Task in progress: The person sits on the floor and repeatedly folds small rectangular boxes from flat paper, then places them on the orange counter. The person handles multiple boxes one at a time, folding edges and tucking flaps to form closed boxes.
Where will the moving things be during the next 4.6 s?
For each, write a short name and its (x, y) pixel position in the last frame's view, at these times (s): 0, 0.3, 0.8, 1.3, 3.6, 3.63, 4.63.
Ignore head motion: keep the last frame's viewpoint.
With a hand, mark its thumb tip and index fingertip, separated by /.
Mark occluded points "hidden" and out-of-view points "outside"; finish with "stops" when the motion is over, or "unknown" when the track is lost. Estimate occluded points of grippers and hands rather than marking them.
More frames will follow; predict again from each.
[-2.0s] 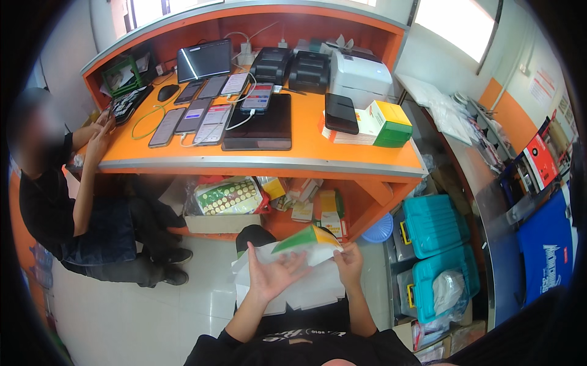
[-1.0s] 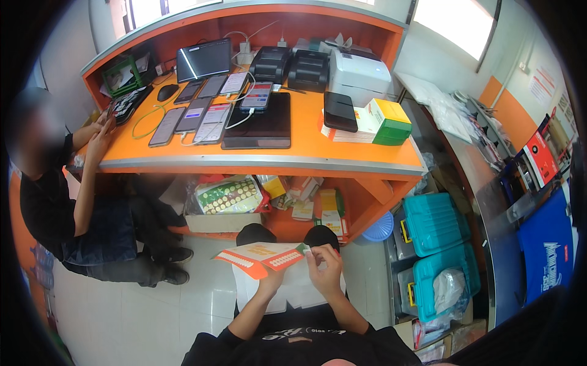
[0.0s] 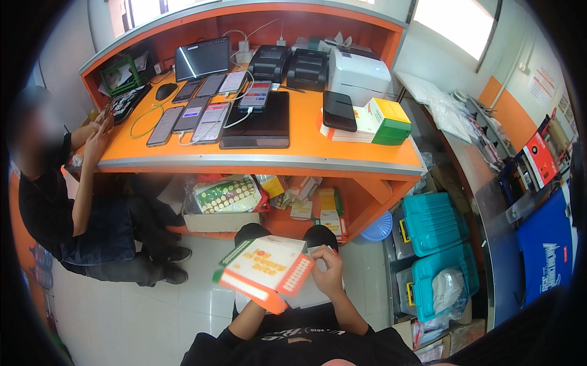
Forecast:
printed orange, green and white paper box blank: (266, 269) (276, 259) (325, 254) (321, 255) (338, 262) (340, 262) (304, 260)
left hand: (293, 265)/(292, 252) (301, 266)/(288, 248) (293, 255)/(290, 243) (297, 270)/(317, 251) (300, 263)/(300, 260) (300, 264)/(300, 260) (285, 269)/(283, 262)
right hand: (306, 259)/(311, 260) (312, 256)/(316, 253) (330, 251)/(325, 254) (326, 245)/(318, 248) (319, 261)/(321, 251) (317, 261)/(320, 250) (291, 271)/(294, 268)

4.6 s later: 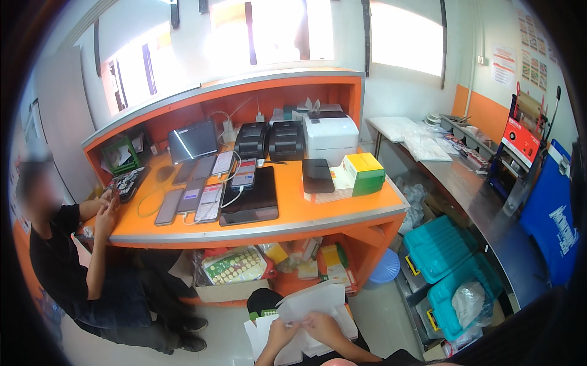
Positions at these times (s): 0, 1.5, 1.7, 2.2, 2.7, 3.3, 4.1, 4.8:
printed orange, green and white paper box blank: (314, 313) (296, 324) (295, 324) (305, 332) (302, 335) (301, 336) (299, 339) (300, 328)
left hand: (298, 324)/(295, 318) (274, 314)/(281, 318) (275, 311)/(268, 300) (282, 315)/(280, 301) (288, 316)/(289, 311) (289, 320)/(290, 316) (288, 309)/(282, 311) (298, 316)/(297, 310)
right hand: (302, 324)/(305, 321) (306, 311)/(300, 310) (305, 311)/(301, 302) (307, 305)/(304, 296) (309, 306)/(304, 305) (304, 319)/(303, 320) (303, 318)/(301, 311) (308, 315)/(310, 311)

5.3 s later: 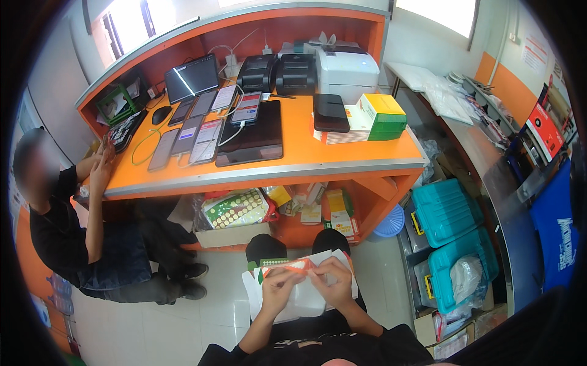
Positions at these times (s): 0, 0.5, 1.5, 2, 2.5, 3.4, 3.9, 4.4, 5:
printed orange, green and white paper box blank: (299, 285) (293, 281) (314, 290) (316, 287) (318, 286) (322, 281) (323, 279) (325, 279) (309, 296)
left hand: (300, 277)/(302, 273) (298, 276)/(297, 268) (292, 277)/(289, 268) (295, 278)/(294, 268) (298, 277)/(299, 268) (301, 278)/(301, 272) (302, 286)/(303, 280) (310, 288)/(306, 275) (297, 263)/(301, 255)
right hand: (309, 274)/(312, 272) (306, 279)/(310, 274) (321, 261)/(324, 264) (311, 266)/(317, 263) (307, 270)/(312, 268) (310, 276)/(310, 268) (315, 279)/(312, 270) (317, 277)/(312, 266) (309, 278)/(307, 272)

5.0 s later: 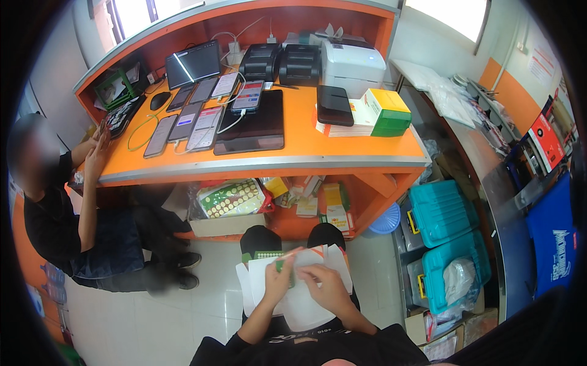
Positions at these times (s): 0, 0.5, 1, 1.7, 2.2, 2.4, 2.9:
printed orange, green and white paper box blank: (304, 291) (296, 293) (303, 288) (299, 273) (301, 263) (305, 262) (350, 256)
left hand: (293, 257)/(298, 249) (282, 257)/(284, 264) (296, 267)/(297, 265) (293, 280)/(280, 240) (282, 268)/(288, 253) (289, 262)/(297, 250) (361, 234)/(372, 230)
right hand: (304, 273)/(302, 266) (311, 260)/(313, 264) (326, 252)/(324, 253) (310, 267)/(314, 239) (318, 266)/(310, 253) (321, 263)/(323, 245) (408, 243)/(373, 222)

